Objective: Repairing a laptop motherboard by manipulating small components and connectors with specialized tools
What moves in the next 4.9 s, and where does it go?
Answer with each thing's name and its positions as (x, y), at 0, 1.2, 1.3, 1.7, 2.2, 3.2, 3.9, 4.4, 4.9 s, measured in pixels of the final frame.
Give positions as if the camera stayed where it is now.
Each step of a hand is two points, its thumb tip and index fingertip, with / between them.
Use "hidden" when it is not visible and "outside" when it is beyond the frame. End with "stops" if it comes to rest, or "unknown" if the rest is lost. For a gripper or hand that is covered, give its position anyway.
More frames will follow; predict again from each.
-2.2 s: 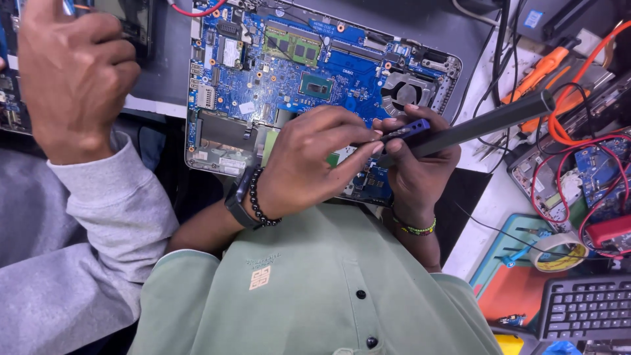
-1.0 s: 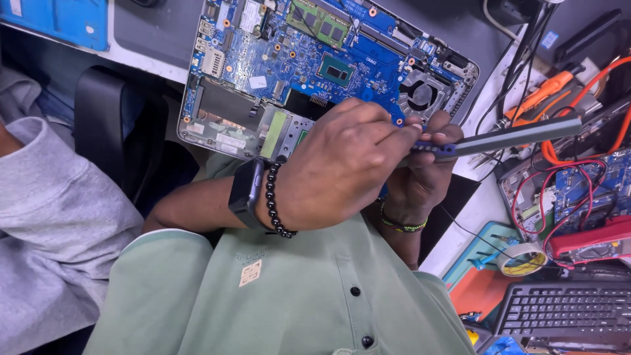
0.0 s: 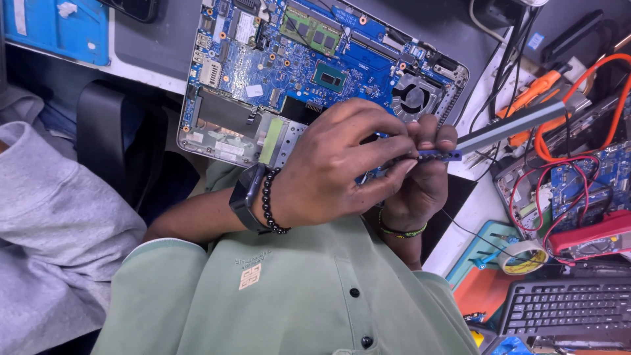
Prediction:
gray pen-style electric screwdriver: (493, 133) (514, 158) (514, 157) (514, 162) (515, 184) (476, 139) (474, 141) (468, 145) (469, 145)
purple screwdriver bit holder: (434, 155) (441, 181) (441, 181) (436, 183) (441, 188) (415, 142) (412, 144) stops
left hand: (413, 160)/(413, 147) (419, 198)/(419, 187) (418, 199)/(418, 189) (428, 205)/(436, 188) (420, 192)/(422, 182) (220, 61)/(245, 30) (236, 42)/(240, 32) (245, 45)/(246, 41) (238, 50)/(254, 38)
right hand: (430, 167)/(444, 151) (426, 197)/(454, 175) (427, 198)/(453, 176) (430, 186)/(445, 180) (422, 197)/(433, 180) (419, 144)/(425, 137) (416, 146)/(422, 137) (414, 150)/(421, 141) (415, 152)/(421, 143)

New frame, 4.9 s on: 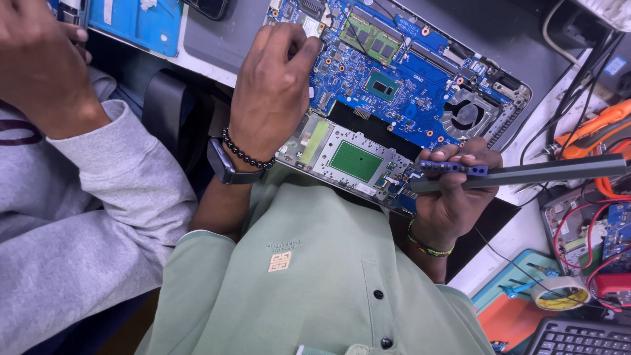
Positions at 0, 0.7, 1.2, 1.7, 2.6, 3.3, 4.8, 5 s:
gray pen-style electric screwdriver: (519, 175) (522, 175) (520, 174) (525, 173) (520, 166) (524, 173) (569, 205) (563, 205)
purple screwdriver bit holder: (454, 168) (452, 168) (452, 169) (447, 168) (447, 161) (458, 165) (445, 168) (432, 162)
small metal screwdriver bit: hidden hidden (312, 46) (400, 144) (423, 143) hidden hidden hidden
left hand: (293, 54)/(311, 45) (287, 51)/(320, 39) (311, 47)/(309, 38) (391, 142)/(386, 136) (396, 128)/(423, 135) (449, 174)/(451, 161) (437, 158)/(434, 154) (419, 152)/(418, 154)
right hand: (459, 173)/(465, 164) (457, 175)/(465, 167) (457, 176)/(465, 166) (452, 177)/(455, 163) (453, 167)/(454, 155) (443, 172)/(453, 163) (424, 171)/(450, 161) (416, 169)/(435, 163)

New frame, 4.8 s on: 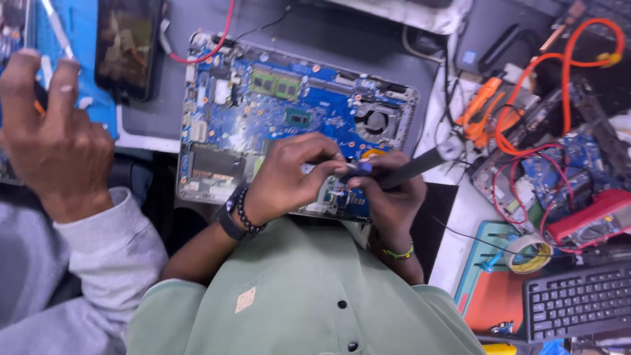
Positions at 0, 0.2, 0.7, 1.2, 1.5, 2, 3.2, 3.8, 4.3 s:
gray pen-style electric screwdriver: (416, 167) (497, 175) (443, 168) (417, 190) (479, 193) (461, 193) (414, 133) stops
purple screwdriver bit holder: (357, 170) (348, 167) (313, 131) (304, 125) (304, 125) (304, 125) (304, 125) (304, 125) hidden
purple screwdriver bit holder: hidden hidden hidden hidden hidden hidden hidden (326, 43) (343, 134)
left hand: (347, 163)/(343, 160) (337, 163)/(336, 165) (301, 125)/(296, 117) (304, 43)/(323, 26) (325, 27)/(320, 11) (294, 29)/(316, 15) (295, 18)/(290, 19) (321, 44)/(307, 34) (340, 146)/(341, 125)
right hand: (347, 177)/(366, 163) (340, 178)/(354, 168) (354, 147)/(362, 126) (365, 148)/(377, 134) (368, 155)/(379, 141) (363, 149)/(372, 131) (342, 25)/(339, 20) (333, 48)/(344, 34) (361, 142)/(392, 132)

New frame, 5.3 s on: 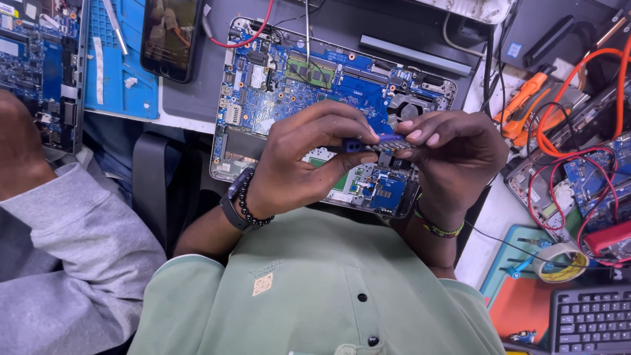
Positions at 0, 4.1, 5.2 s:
left hand: (374, 156)/(373, 137) (338, 13)/(339, 9) (137, 104)/(136, 94)
right hand: (396, 149)/(436, 143) (366, 26)/(369, 23) (424, 198)/(411, 179)

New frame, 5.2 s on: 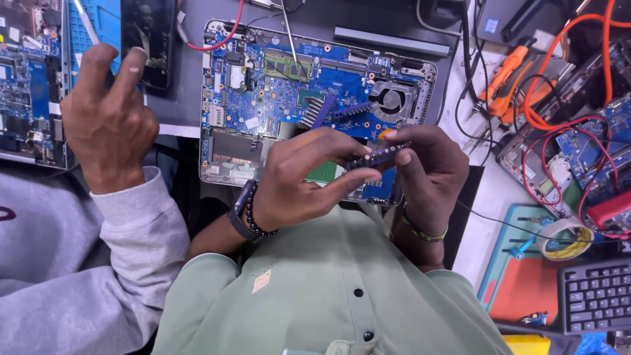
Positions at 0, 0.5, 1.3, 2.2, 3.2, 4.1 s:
gray pen-style electric screwdriver: (391, 41) (391, 41) (391, 41) (391, 41) (383, 26) (278, 96)
purple screwdriver bit holder: (378, 157) (387, 142) (354, 118) (364, 113) (350, 96) hidden
left hand: (111, 88)/(108, 76) (120, 92)/(119, 79) (119, 86)/(123, 75) (350, 119)/(361, 88) (369, 120)/(365, 94) (303, 109)/(296, 93)
right hand: (403, 152)/(392, 139) (403, 139)/(414, 137) (379, 127)/(389, 125) (394, 106)/(397, 111) (403, 29)/(391, 29) (412, 147)/(423, 144)

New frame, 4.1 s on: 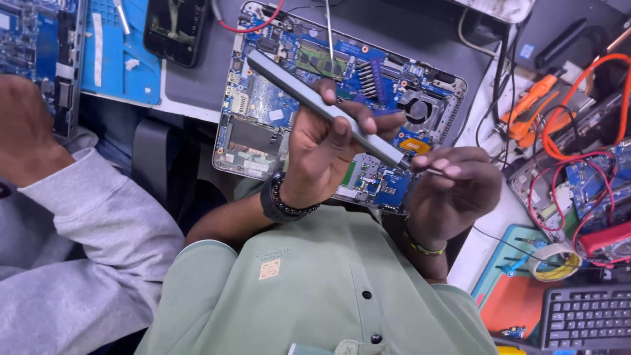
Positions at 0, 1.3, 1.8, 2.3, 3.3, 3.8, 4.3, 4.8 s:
gray pen-style electric screwdriver: (327, 110) (386, 113) (388, 105) (330, 97) (321, 25) (289, 27) stops
small metal screwdriver bit: (434, 172) hidden hidden hidden hidden (249, 80) stops
left hand: (345, 124)/(338, 106) (403, 155)/(393, 109) (326, 137)/(297, 82) (253, 74)/(264, 68) (264, 67)/(267, 64) (258, 63)/(263, 69) (261, 62)/(264, 68) (255, 66)/(260, 71)
right hand: (450, 177)/(457, 173) (410, 172)/(432, 128) (389, 119)/(396, 96) (339, 120)/(346, 67) (311, 82)/(340, 7) (280, 59)/(295, 5) (278, 59)/(289, 10) (278, 60)/(292, 10)

